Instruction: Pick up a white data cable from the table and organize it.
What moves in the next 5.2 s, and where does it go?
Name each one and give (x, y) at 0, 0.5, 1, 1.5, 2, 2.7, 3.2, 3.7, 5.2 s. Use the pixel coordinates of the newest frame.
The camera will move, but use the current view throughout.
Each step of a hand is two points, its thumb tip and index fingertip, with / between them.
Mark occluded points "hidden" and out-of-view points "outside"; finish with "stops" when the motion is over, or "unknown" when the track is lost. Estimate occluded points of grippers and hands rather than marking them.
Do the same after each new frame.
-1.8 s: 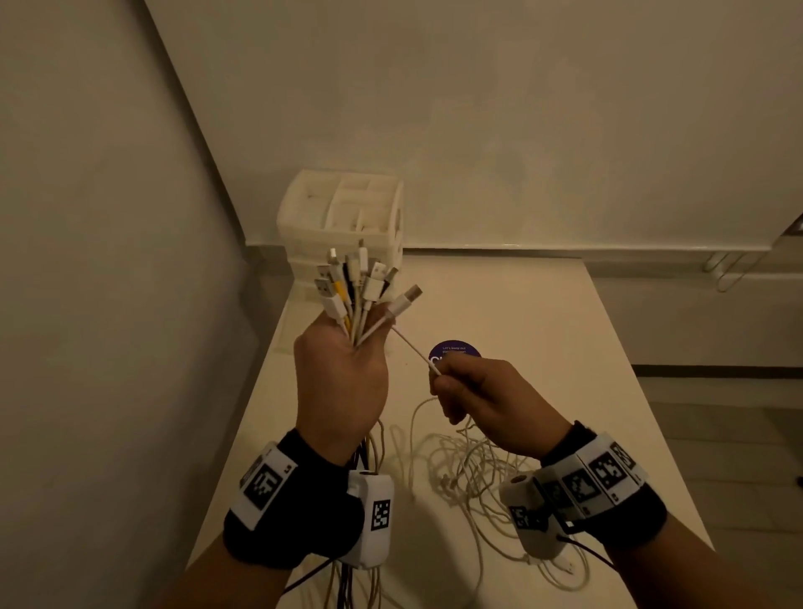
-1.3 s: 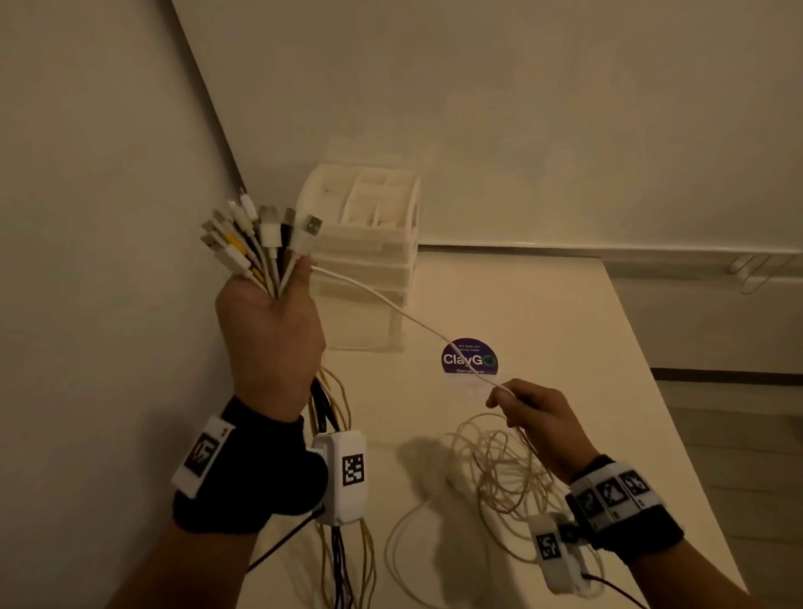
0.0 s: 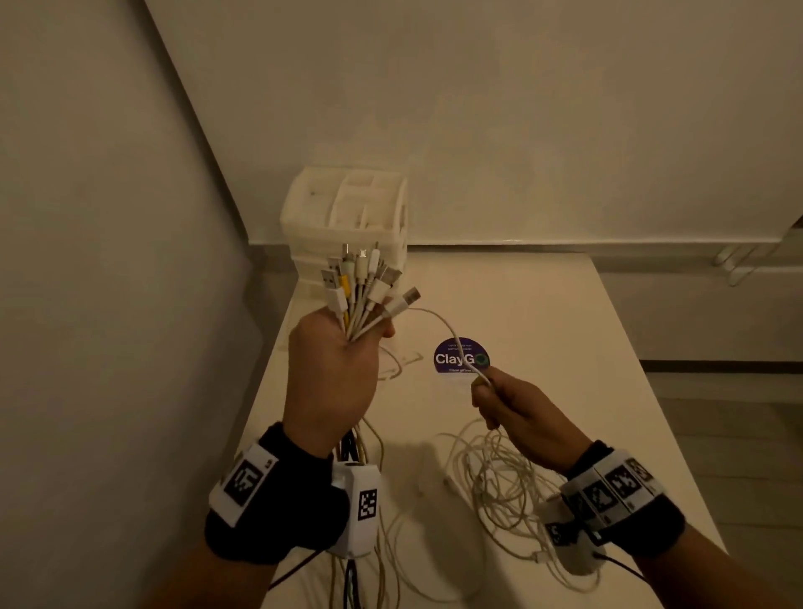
bundle of USB cables: (355, 314) (298, 333) (305, 372) (255, 436) (228, 379) (201, 365) (233, 392) (319, 382) (411, 421)
white data cable: (459, 349) (383, 536) outside hidden hidden hidden hidden hidden hidden
white data cable: hidden hidden hidden hidden hidden hidden (487, 509) (484, 435) (468, 433)
left hand: (377, 312)/(387, 338) (325, 329)/(335, 357) (340, 371)/(343, 409) (275, 443)/(291, 491) (219, 432)/(254, 453) (170, 397)/(226, 424) (283, 368)/(322, 339) (350, 367)/(400, 370) (453, 423)/(460, 420)

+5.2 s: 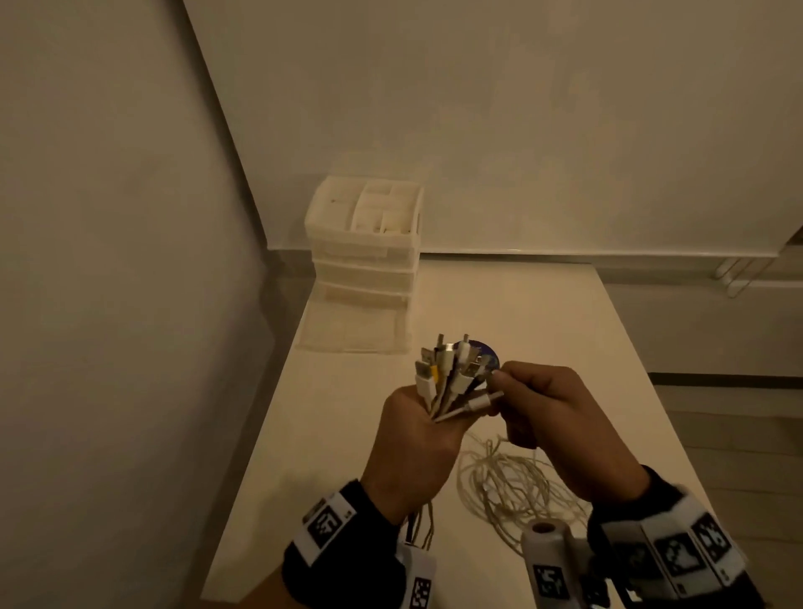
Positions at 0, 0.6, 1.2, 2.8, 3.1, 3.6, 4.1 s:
bundle of USB cables: (444, 394) (311, 317) (421, 378) (363, 381) (369, 412) (359, 385) (365, 384)
white data cable: (497, 404) (451, 389) (498, 392) (407, 586) hidden hidden hidden
left hand: (483, 395)/(489, 394) (347, 296)/(350, 311) (458, 380)/(460, 395) (405, 383)/(411, 412) (426, 421)/(417, 463) (413, 400)/(415, 439) (403, 367)/(394, 425)
right hand: (494, 373)/(494, 418) (510, 419)/(527, 462) (513, 401)/(507, 444) outside/(511, 518) (316, 555)/(341, 579) (368, 576)/outside (372, 569)/(414, 597)

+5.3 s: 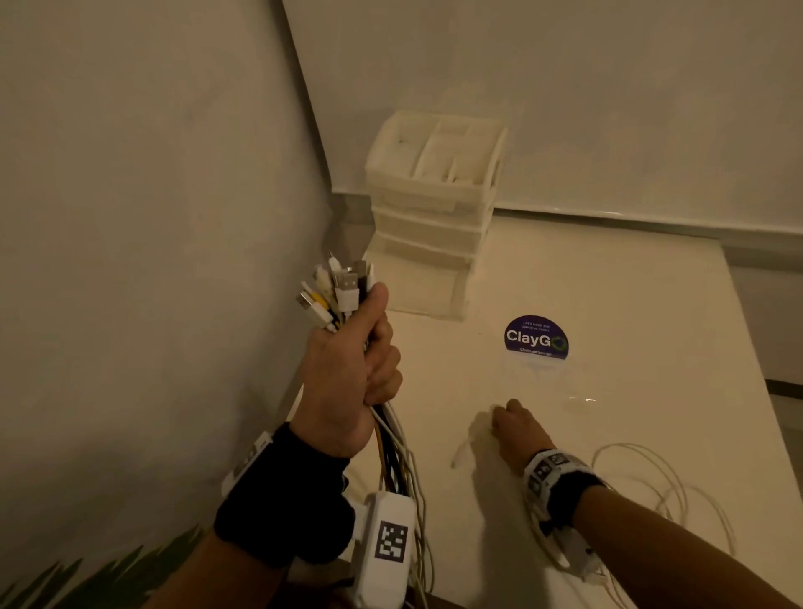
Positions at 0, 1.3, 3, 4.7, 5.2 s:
bundle of USB cables: (341, 308) (323, 305) (515, 385) (307, 364) (340, 442)
white data cable: (492, 414) (365, 501) (622, 430) outside hidden
left hand: (383, 289)/(369, 338) (355, 287)/(344, 344) (561, 385)/(561, 410) (358, 357)/(368, 401) (368, 482)/(373, 529)
right hand: (498, 427)/(494, 420) (489, 472)/(502, 512) (585, 383)/(623, 440) outside (297, 571)/(332, 606)

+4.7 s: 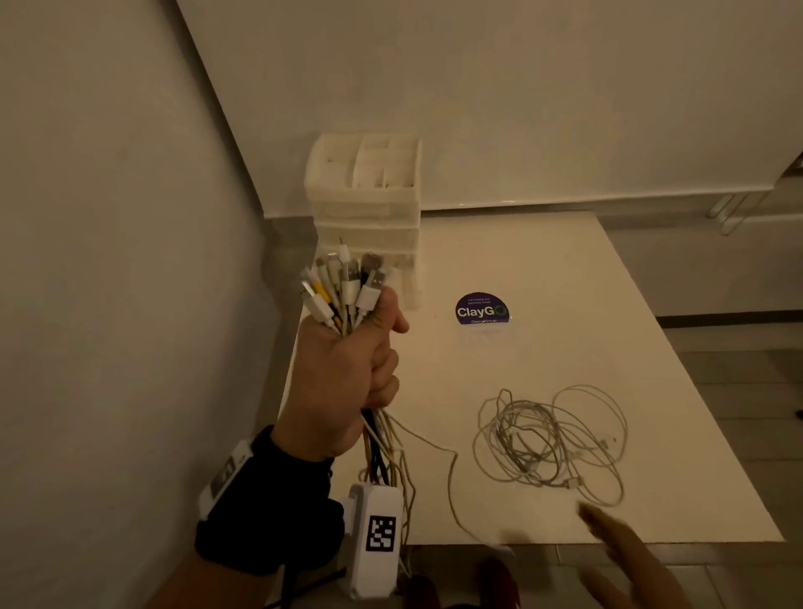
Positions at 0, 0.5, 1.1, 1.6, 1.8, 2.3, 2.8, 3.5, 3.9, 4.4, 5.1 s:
bundle of USB cables: (345, 313) (383, 371) (415, 361) (478, 364) (479, 348) (475, 320) (485, 288) (480, 265) (392, 238) (445, 298) (447, 292)
kinked off-white data cable: (527, 433) (527, 433) (527, 433) (527, 433) (542, 436) (559, 388) (588, 310) (518, 332) (480, 346) (510, 356) (531, 351)
thin white data cable: (592, 433) (592, 433) (592, 433) (592, 433) (592, 433) (597, 447) (625, 404) (546, 392) (546, 392) (546, 392) (542, 424)
left hand: (387, 296)/(398, 332) (435, 355)/(439, 400) (517, 368)/(505, 398) (535, 354)/(531, 390) (524, 336)/(533, 371) (517, 297)/(528, 330) (532, 272)/(544, 282) (506, 244)/(521, 277) (417, 206)/(423, 265) (485, 299)/(492, 293) (479, 290)/(479, 312)
right hand: (554, 571)/(563, 481) (360, 505)/(393, 531) (428, 538)/(468, 549) (586, 501)/(566, 484) (569, 482)/(553, 466) (571, 392)/(578, 400) (581, 299)/(582, 305) (495, 337)/(487, 328) (462, 377)/(465, 389) (508, 327)/(543, 345) (513, 302)/(519, 342)

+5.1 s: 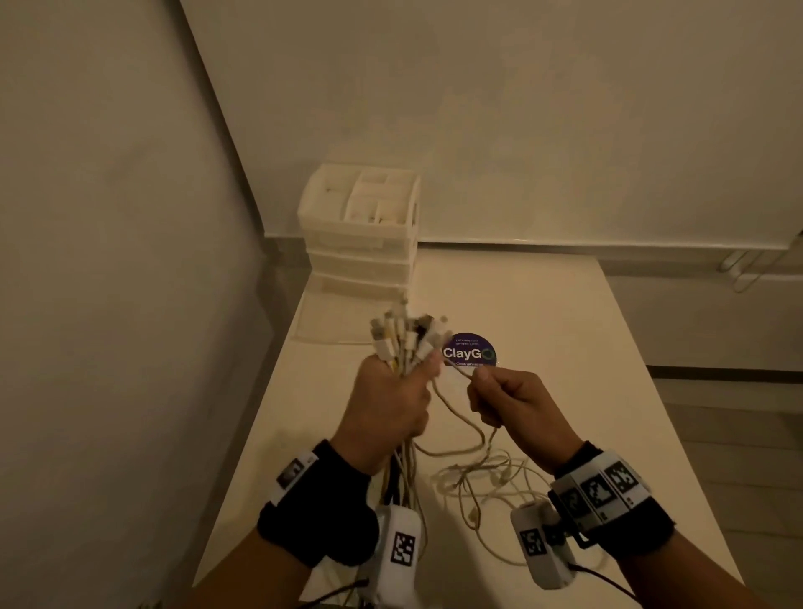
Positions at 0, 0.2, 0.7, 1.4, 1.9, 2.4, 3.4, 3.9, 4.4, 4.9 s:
bundle of USB cables: (403, 353) (316, 314) (430, 365) (329, 311) (305, 319) (453, 343) (284, 315) (425, 333) (467, 348) (406, 328)
kinked off-white data cable: (477, 433) (429, 365) (486, 385) (451, 350) (434, 320) (497, 415) (417, 330) (480, 363) (502, 390) (482, 378)
thin white data cable: (492, 509) (506, 517) (511, 520) (533, 509) (530, 509) (532, 489) (521, 475) (516, 470) (518, 467) (508, 481)
left hand: (438, 352)/(433, 378) (352, 306)/(355, 331) (464, 373)/(461, 364) (358, 299)/(364, 316) (338, 299)/(333, 301) (487, 339)/(482, 327) (311, 290)/(325, 311) (454, 333)/(451, 325) (493, 347)/(499, 330) (430, 324)/(437, 343)
right hand: (476, 367)/(480, 410) (489, 398)/(500, 434) (475, 375)/(512, 403) (491, 399)/(495, 420) (494, 372)/(497, 396) (481, 341)/(490, 366) (493, 373)/(488, 383) (487, 354)/(491, 369) (476, 373)/(467, 377) (497, 370)/(473, 377)

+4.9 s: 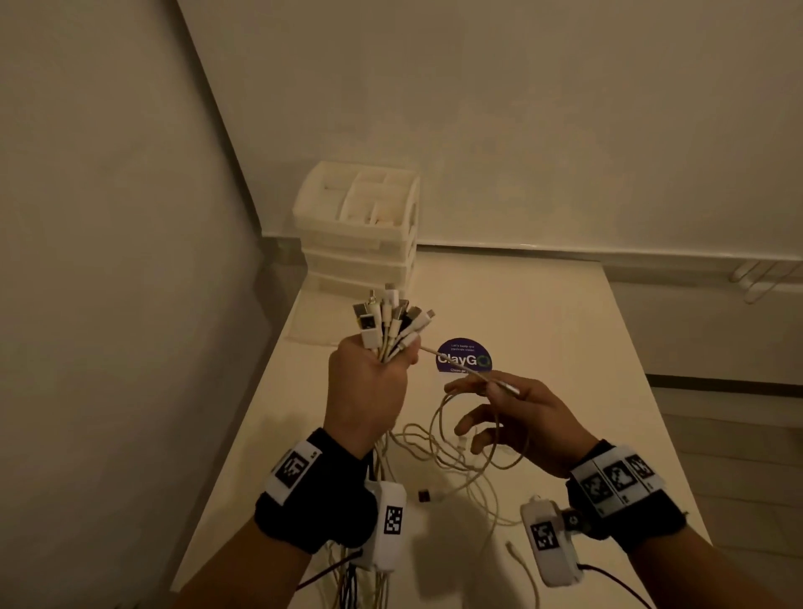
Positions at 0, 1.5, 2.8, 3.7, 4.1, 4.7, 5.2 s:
bundle of USB cables: (386, 339) (315, 363) (293, 360) (311, 368) (252, 379) (235, 400) (211, 429)
kinked off-white data cable: (454, 402) (384, 466) (397, 425) (368, 472) (343, 587) outside hidden
thin white data cable: (487, 505) (463, 515) (520, 456) (494, 506) stops
left hand: (413, 335)/(418, 356) (354, 358)/(355, 390) (324, 353)/(329, 373) (348, 362)/(355, 384) (289, 371)/(299, 395) (275, 394)/(285, 425) (242, 445)/(261, 464)
right hand: (481, 386)/(457, 391) (388, 442)/(364, 402) (577, 398)/(566, 406) (370, 406)/(361, 369) unknown

